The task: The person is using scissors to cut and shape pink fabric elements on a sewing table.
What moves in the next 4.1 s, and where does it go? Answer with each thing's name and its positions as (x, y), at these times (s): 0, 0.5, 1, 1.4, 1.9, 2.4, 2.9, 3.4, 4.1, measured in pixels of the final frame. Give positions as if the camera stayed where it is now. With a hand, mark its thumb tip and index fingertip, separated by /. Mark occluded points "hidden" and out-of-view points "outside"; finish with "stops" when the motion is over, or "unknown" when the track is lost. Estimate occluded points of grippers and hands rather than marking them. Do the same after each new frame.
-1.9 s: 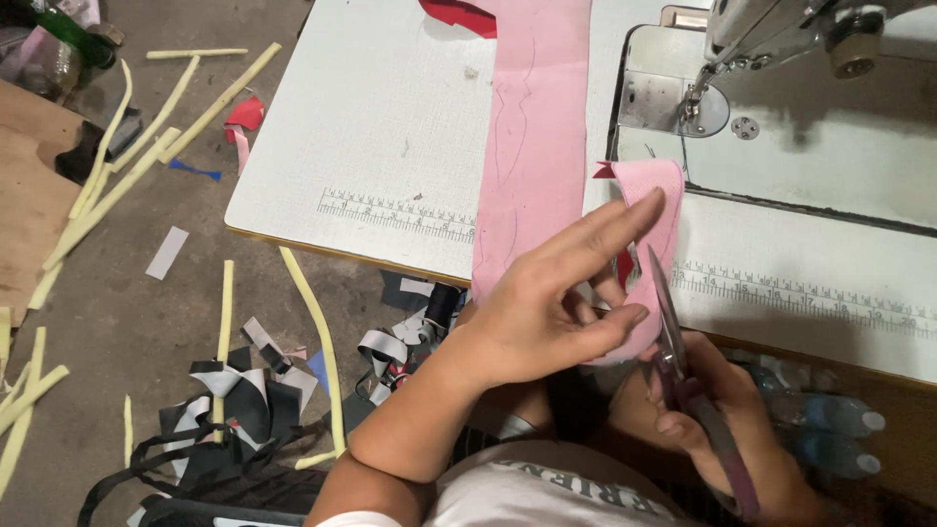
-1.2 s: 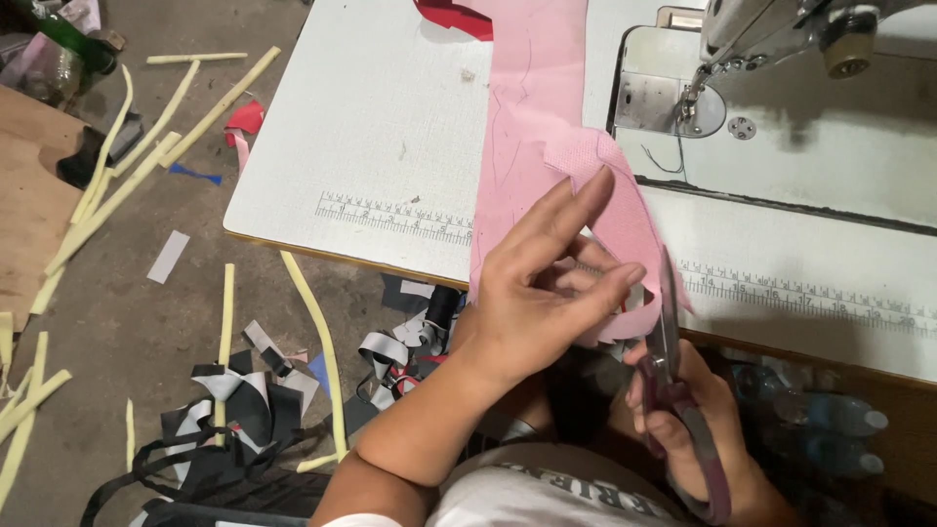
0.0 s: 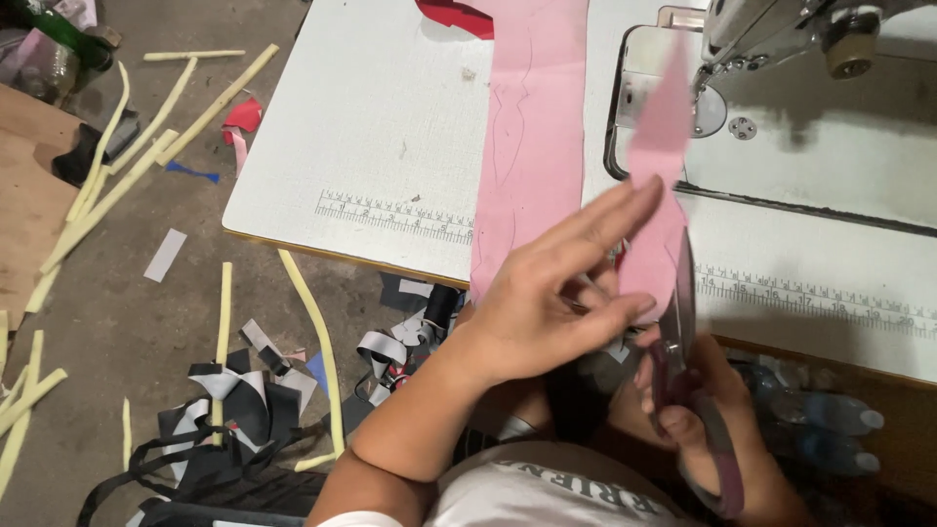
large scissors with maroon and grey handles: (679, 366) (688, 372) (681, 369) (665, 373) (844, 318) (835, 296) (815, 281) (799, 310) (658, 345)
small pink and red bow-shaped fabric piece: (656, 212) (671, 210) (666, 258) (666, 248) (765, 305) (699, 322) (688, 310) (682, 306) (595, 218)
left hand: (644, 301)/(651, 201) (642, 307)/(660, 211) (651, 276)/(632, 217) (659, 275)/(628, 205) (666, 314)/(713, 296) (673, 310)/(675, 251) (679, 300)/(679, 288) (663, 292)/(690, 307) (641, 267)/(623, 248)
right hand: (671, 417)/(648, 349) (663, 420)/(652, 362) (676, 418)/(654, 378) (668, 397)/(641, 350) (773, 333)/(799, 282) (728, 325)/(797, 271) (712, 304)/(785, 262) (699, 325)/(777, 280) (640, 391)/(628, 323)

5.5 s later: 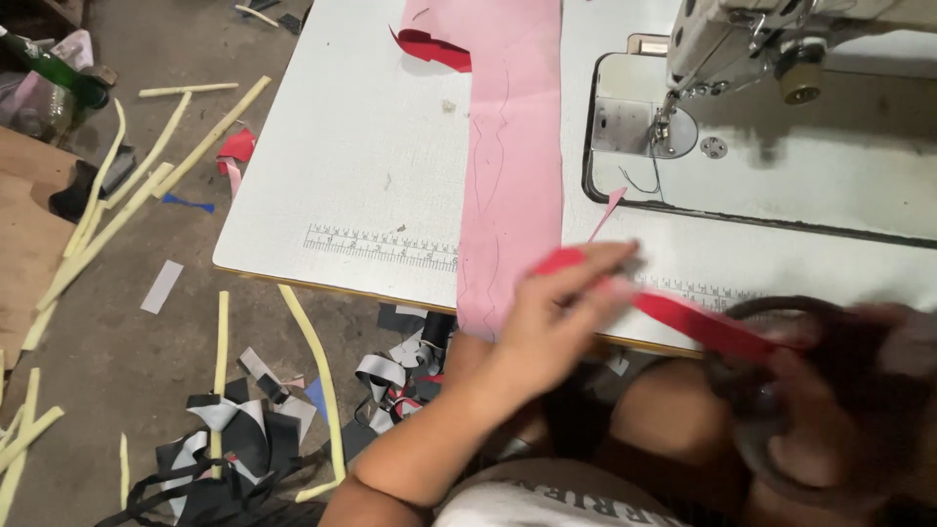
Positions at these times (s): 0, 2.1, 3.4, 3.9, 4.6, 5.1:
large scissors with maroon and grey handles: (820, 381) (785, 363) (671, 373) (780, 349) (902, 265) (684, 388)
small pink and red bow-shaped fabric piece: (674, 310) (661, 323) (652, 292) (680, 328) (883, 175) (882, 213)
long pink fabric strip with traced outlines: (514, 154) (514, 154) (514, 154) (514, 154) (514, 154) (518, 179)
left hand: (630, 295)/(637, 248) (660, 338)/(677, 336) (641, 310)/(629, 272) (662, 335)/(662, 311) (504, 370)/(488, 367) (506, 297)/(494, 245)
right hand: (779, 353)/(851, 320) (703, 355)/(751, 323) (663, 414)/(636, 358) (723, 361)/(742, 309) (862, 204)/(866, 215) (701, 425)/(678, 374)

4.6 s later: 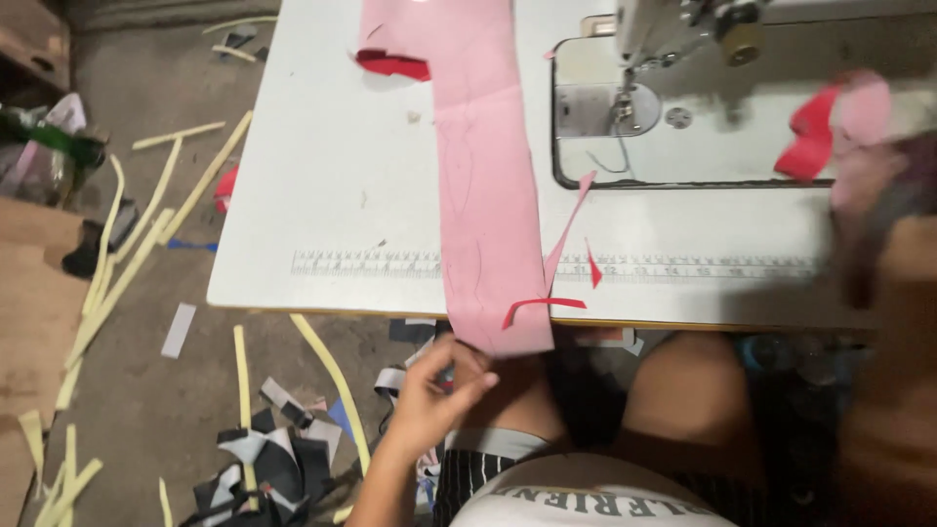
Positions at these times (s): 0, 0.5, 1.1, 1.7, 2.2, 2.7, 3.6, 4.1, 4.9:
large scissors with maroon and grey handles: (886, 220) (672, 376) (633, 394) (621, 391) (621, 385) (627, 386) (640, 386) (624, 388) (591, 393)
small pink and red bow-shaped fabric piece: (852, 132) (847, 171) stops
long pink fabric strip with traced outlines: (483, 161) (479, 190) (503, 191) (531, 204) (538, 202) (558, 202) (580, 220) (552, 197) (531, 191)
left hand: (492, 380)/(476, 379) (478, 310)/(460, 260) (492, 265)/(405, 172) (537, 288)/(464, 192) (558, 298)/(491, 194) (545, 300)/(482, 194) (562, 337)/(550, 225) (531, 298)/(502, 199) (547, 293)/(481, 219)
right hand: (835, 164)/(842, 174) (693, 411)/(664, 363) (638, 464)/(607, 377) (612, 450)/(593, 362) (619, 443)/(596, 368) (624, 443)/(599, 368) (631, 438)/(610, 363) (615, 440)/(598, 371) (579, 416)/(561, 389)

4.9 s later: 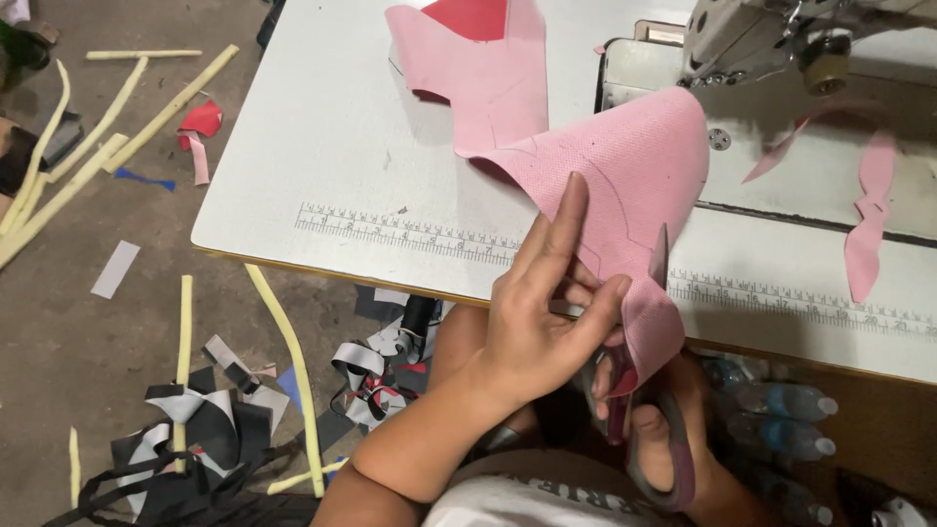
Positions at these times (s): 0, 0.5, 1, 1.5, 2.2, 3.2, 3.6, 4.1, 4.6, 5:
large scissors with maroon and grey handles: (647, 388) (644, 389) (644, 402) (657, 392) (700, 379) (662, 397) (664, 400) (662, 401) (662, 396) (666, 394)
long pink fabric strip with traced outlines: (593, 176) (594, 177) (580, 190) (615, 181) (660, 195) (609, 222) (634, 230) (633, 247) (637, 241) (643, 237)
crumpled clear plastic piece: hidden hidden hidden hidden (506, 223) (243, 211) stops
left hand: (620, 280)/(574, 190) (585, 248)/(555, 176) (582, 237)/(528, 149) (570, 236)/(556, 175) (485, 211)/(482, 158) (614, 305)/(576, 207) (615, 311)/(636, 201) (607, 327)/(656, 231) (611, 327)/(666, 233) (619, 322)/(656, 209)
right hand: (645, 410)/(602, 381) (640, 413)/(610, 353) (642, 419)/(611, 356) (666, 417)/(622, 353) (729, 399)/(664, 350) (650, 434)/(627, 378) (682, 468)/(631, 379) (680, 474)/(623, 378) (673, 464)/(626, 376) (670, 455)/(631, 371)

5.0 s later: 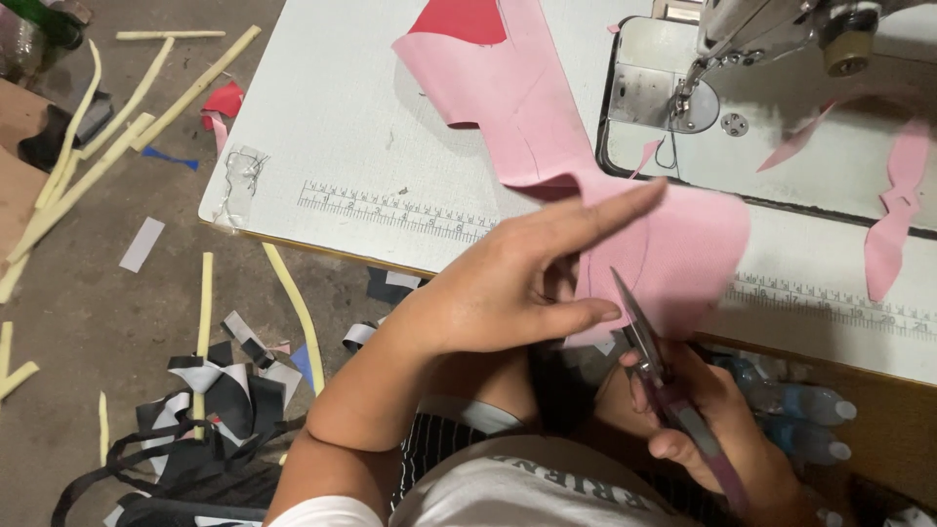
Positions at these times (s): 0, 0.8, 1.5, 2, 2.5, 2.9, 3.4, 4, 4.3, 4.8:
long pink fabric strip with traced outlines: (637, 220) (659, 192) (643, 191) (644, 194) (655, 194) (643, 184) (643, 182) (616, 176) (654, 197) (659, 213)
left hand: (609, 307)/(650, 190) (629, 302)/(616, 158) (604, 266)/(593, 130) (611, 290)/(616, 160) (620, 299)/(631, 170) (617, 272)/(607, 157) (626, 289)/(602, 157) (602, 253)/(553, 117) (631, 290)/(601, 145) (624, 312)/(631, 163)
right hand: (659, 445)/(627, 359) (661, 435)/(623, 371) (660, 439)/(632, 357) (673, 455)/(628, 345) (667, 446)/(631, 358) (672, 442)/(636, 358) (661, 431)/(627, 384) (646, 439)/(622, 356) (660, 437)/(634, 361) (657, 439)/(627, 352)

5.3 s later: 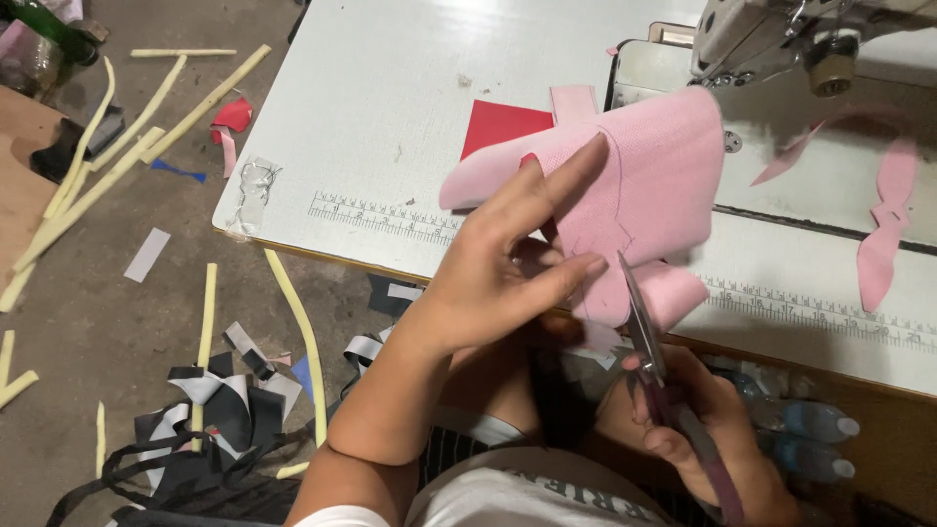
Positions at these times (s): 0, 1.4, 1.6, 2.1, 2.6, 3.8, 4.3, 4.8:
large scissors with maroon and grey handles: (657, 381) (655, 371) (652, 374) (659, 378) (647, 363) (643, 372) (654, 371) (639, 392)
long pink fabric strip with traced outlines: (630, 190) (652, 214) (655, 227) (645, 217) (637, 193) (595, 228) (597, 232) (602, 255)
left hand: (600, 259)/(593, 142) (616, 297)/(614, 164) (618, 312)/(625, 178) (598, 281)/(589, 155) (616, 280)/(538, 162) (565, 281)/(517, 186) (585, 311)/(552, 204) (530, 344)/(604, 252)
right hand: (653, 438)/(627, 368) (668, 450)/(622, 353) (673, 457)/(614, 357) (669, 453)/(624, 364) (670, 422)/(613, 355) (642, 424)/(619, 357) (649, 428)/(626, 357) (671, 468)/(610, 382)

